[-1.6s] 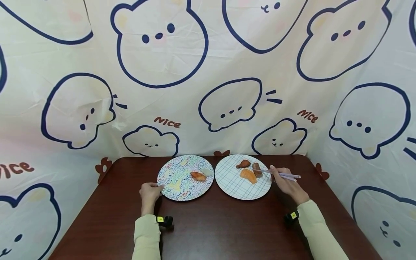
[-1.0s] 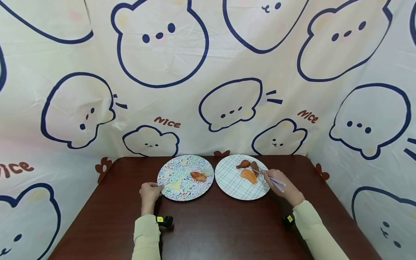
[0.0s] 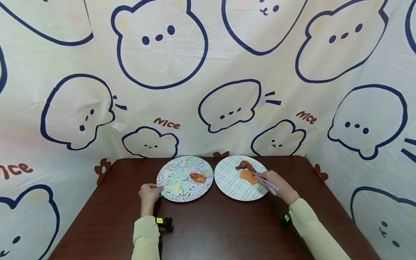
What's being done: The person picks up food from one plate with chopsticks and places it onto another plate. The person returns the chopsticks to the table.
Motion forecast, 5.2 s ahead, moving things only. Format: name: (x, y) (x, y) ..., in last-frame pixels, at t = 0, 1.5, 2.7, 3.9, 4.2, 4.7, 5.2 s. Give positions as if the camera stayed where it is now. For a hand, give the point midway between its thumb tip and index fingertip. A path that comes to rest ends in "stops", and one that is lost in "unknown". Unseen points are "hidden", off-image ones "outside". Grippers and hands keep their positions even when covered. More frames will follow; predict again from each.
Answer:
pair of lilac chopsticks: (262, 181) (263, 179) hidden (241, 183) (235, 181) (227, 181) (219, 184)
brown rectangular meat piece: (252, 169) (251, 169) hidden (220, 165) (215, 164) (206, 164) (197, 168)

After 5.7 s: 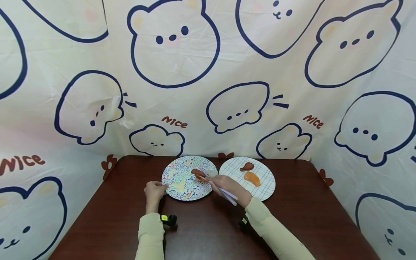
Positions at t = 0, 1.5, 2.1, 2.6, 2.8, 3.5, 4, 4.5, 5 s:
pair of lilac chopsticks: (219, 188) (210, 192) (212, 191) (219, 189) (225, 186) (260, 176) (276, 174) (279, 178) (271, 183)
brown rectangular meat piece: (198, 173) (193, 180) stops
right hand: (203, 182) (196, 188) (197, 191) (204, 188) (212, 185) (246, 176) (260, 173) (262, 178) (257, 180)

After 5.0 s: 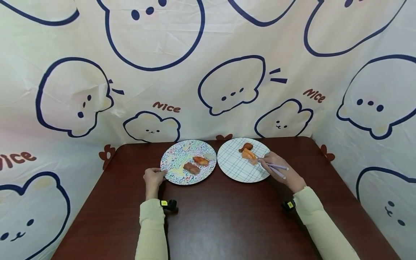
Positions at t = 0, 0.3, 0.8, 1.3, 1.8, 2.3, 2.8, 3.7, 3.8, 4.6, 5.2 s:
right hand: (255, 163) (254, 164) (255, 167) (249, 166) stops

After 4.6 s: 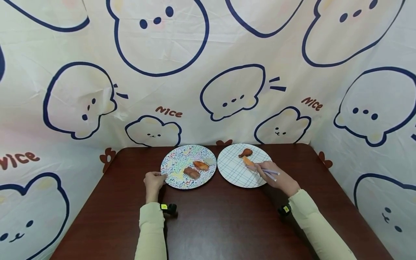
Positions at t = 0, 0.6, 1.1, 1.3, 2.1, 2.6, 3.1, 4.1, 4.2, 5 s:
pair of lilac chopsticks: (263, 170) (264, 174) (265, 170) (266, 169) (262, 177) (260, 180) (258, 180) (252, 179) (251, 179) (235, 177)
orange salmon sushi piece: (249, 163) (249, 163) (250, 163) (250, 164) (248, 160) (245, 160) (241, 158) (232, 156) (231, 156) (215, 156)
right hand: (247, 167) (248, 168) (251, 169) (254, 171) (251, 171) (247, 171) (243, 170) (235, 169) (235, 169) (219, 168)

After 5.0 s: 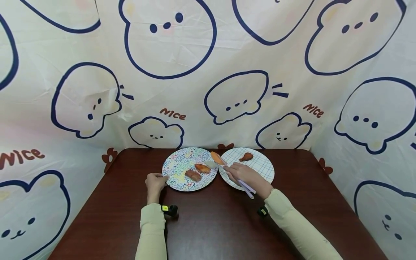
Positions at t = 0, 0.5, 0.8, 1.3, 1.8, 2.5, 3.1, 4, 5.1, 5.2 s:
pair of lilac chopsticks: (237, 180) (231, 179) (227, 176) (222, 171) (220, 168) (222, 165) (226, 164) (245, 162) (266, 159) (264, 159)
orange salmon sushi piece: (217, 158) (212, 161) (209, 159) (206, 157) stops
right hand: (222, 171) (216, 172) (213, 170) (208, 166) (207, 163) (211, 165) (216, 164) (232, 162) (254, 157) (252, 156)

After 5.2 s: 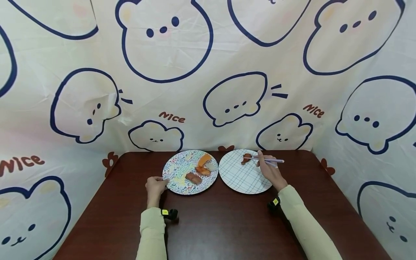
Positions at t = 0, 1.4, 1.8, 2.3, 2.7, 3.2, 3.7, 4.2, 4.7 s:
pair of lilac chopsticks: (264, 160) (255, 170) (256, 169) (257, 169) (254, 171) (252, 175) (251, 177) (248, 177) (243, 176)
small brown chicken drumstick: (247, 158) (243, 158) (241, 160) (239, 161) (239, 161) (237, 161) (233, 158) (228, 156) (222, 156)
right hand: (252, 158) (242, 164) (244, 167) (244, 169) (242, 168) (240, 169) (238, 168) (234, 168) (227, 168)

